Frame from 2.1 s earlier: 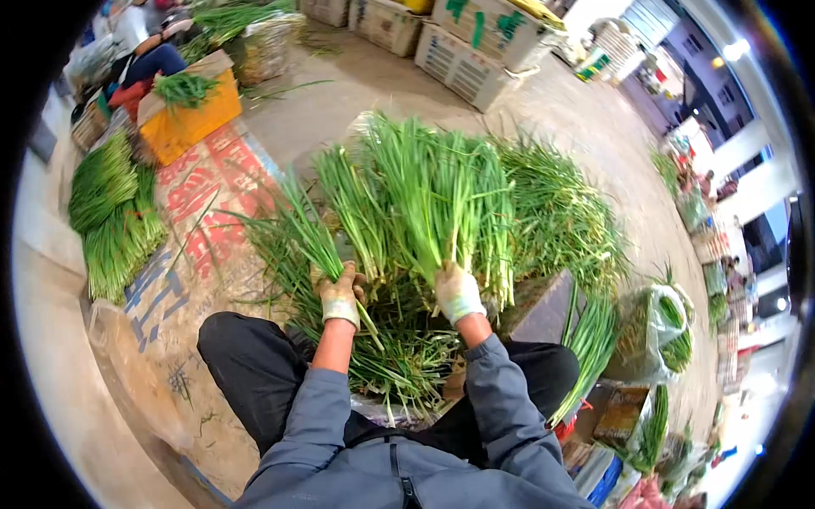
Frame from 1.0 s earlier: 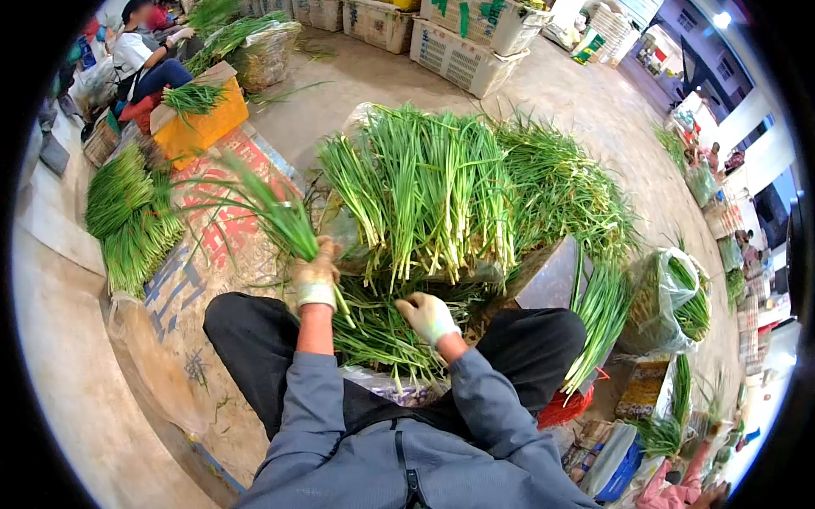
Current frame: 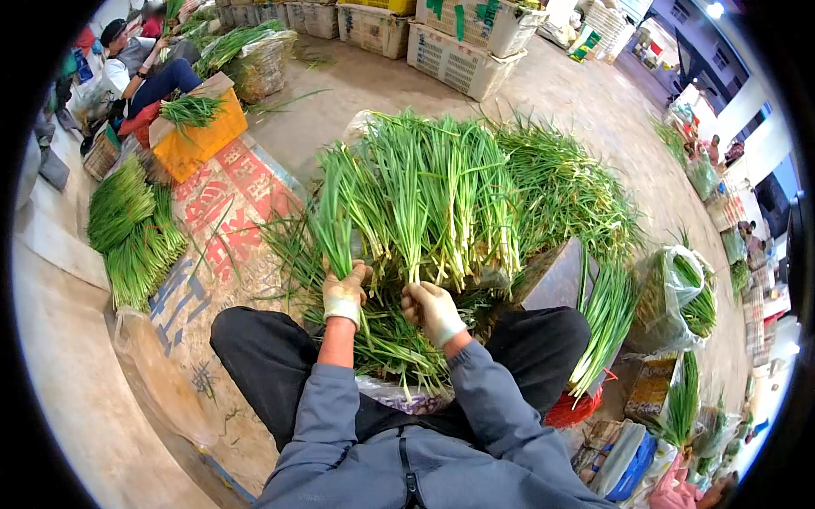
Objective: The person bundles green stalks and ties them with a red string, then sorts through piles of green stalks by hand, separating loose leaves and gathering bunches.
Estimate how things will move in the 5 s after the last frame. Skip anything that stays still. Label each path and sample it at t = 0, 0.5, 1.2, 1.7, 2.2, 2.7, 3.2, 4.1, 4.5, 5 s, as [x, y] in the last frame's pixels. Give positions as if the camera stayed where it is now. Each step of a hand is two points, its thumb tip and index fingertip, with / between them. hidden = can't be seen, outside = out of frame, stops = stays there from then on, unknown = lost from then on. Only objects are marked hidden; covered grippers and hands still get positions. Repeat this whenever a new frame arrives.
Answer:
bunch of green stalks: [335, 233] [374, 245] [305, 245] [309, 244] [330, 247] [354, 246] [305, 247] [350, 239] [345, 245] [299, 245]
left hand: [362, 265]/[359, 263] [388, 269]/[384, 274] [339, 259]/[315, 266] [346, 263]/[348, 261] [357, 265]/[341, 273] [370, 282]/[369, 272] [336, 262]/[328, 257] [375, 276]/[363, 261] [374, 279]/[368, 269] [327, 260]/[332, 262]
right hand: [412, 287]/[405, 293] [400, 343]/[396, 352] [439, 333]/[431, 330] [401, 300]/[401, 288] [390, 315]/[392, 303] [383, 308]/[380, 299] [424, 323]/[433, 310] [436, 269]/[439, 256] [381, 312]/[379, 309] [414, 332]/[422, 317]

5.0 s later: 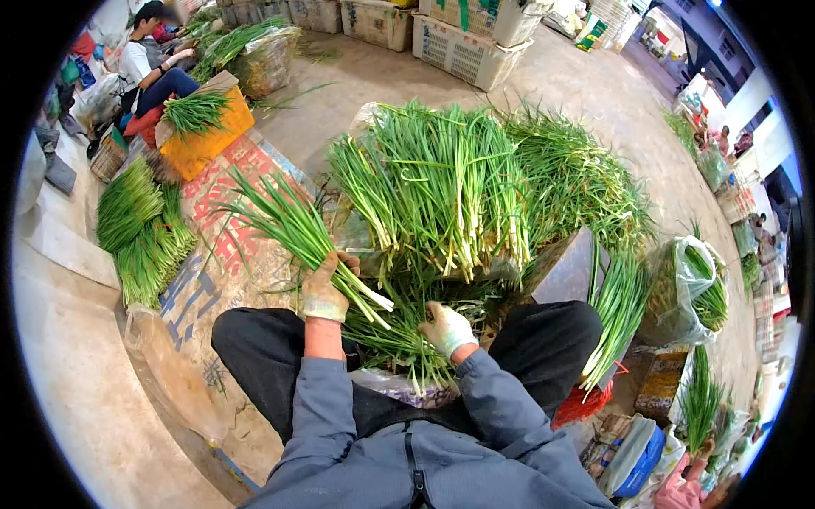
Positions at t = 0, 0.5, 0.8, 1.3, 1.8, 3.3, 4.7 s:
bunch of green stalks: [303, 237] [300, 237] [299, 232] [350, 229] [285, 231] [303, 230] [338, 227]
left hand: [331, 251]/[337, 253] [338, 253]/[332, 254] [336, 246]/[333, 247] [376, 260]/[368, 252] [328, 250]/[324, 245] [335, 235]/[329, 241] [359, 268]/[358, 247]
right hand: [422, 324]/[430, 309] [373, 245]/[381, 236] [387, 222]/[393, 222] [383, 269]/[386, 270] [394, 250]/[390, 254] [370, 238]/[370, 251] [374, 255]/[375, 254]

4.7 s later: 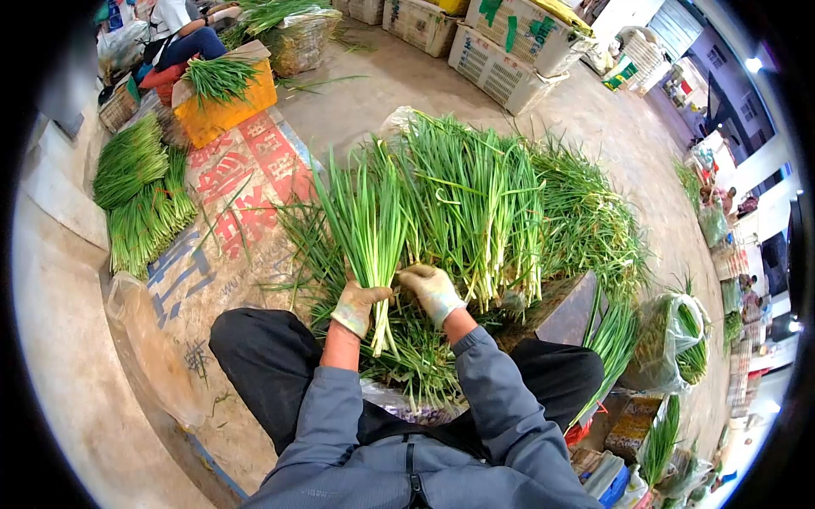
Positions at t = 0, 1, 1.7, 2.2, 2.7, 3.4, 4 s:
bunch of green stalks: [372, 242] [323, 239] [391, 245] [357, 249] [375, 244] [383, 251] [296, 240]
left hand: [389, 290]/[387, 266] [343, 253]/[344, 251] [416, 291]/[408, 281] [387, 287]/[377, 275] [405, 292]/[398, 282] [410, 298]/[405, 289] [337, 263]/[329, 250]
right hand: [402, 276]/[401, 273] [421, 243]/[433, 240] [421, 325]/[423, 322] [489, 293]/[487, 293] [420, 306]/[426, 302] [410, 314]/[422, 304] [446, 356]/[450, 347]

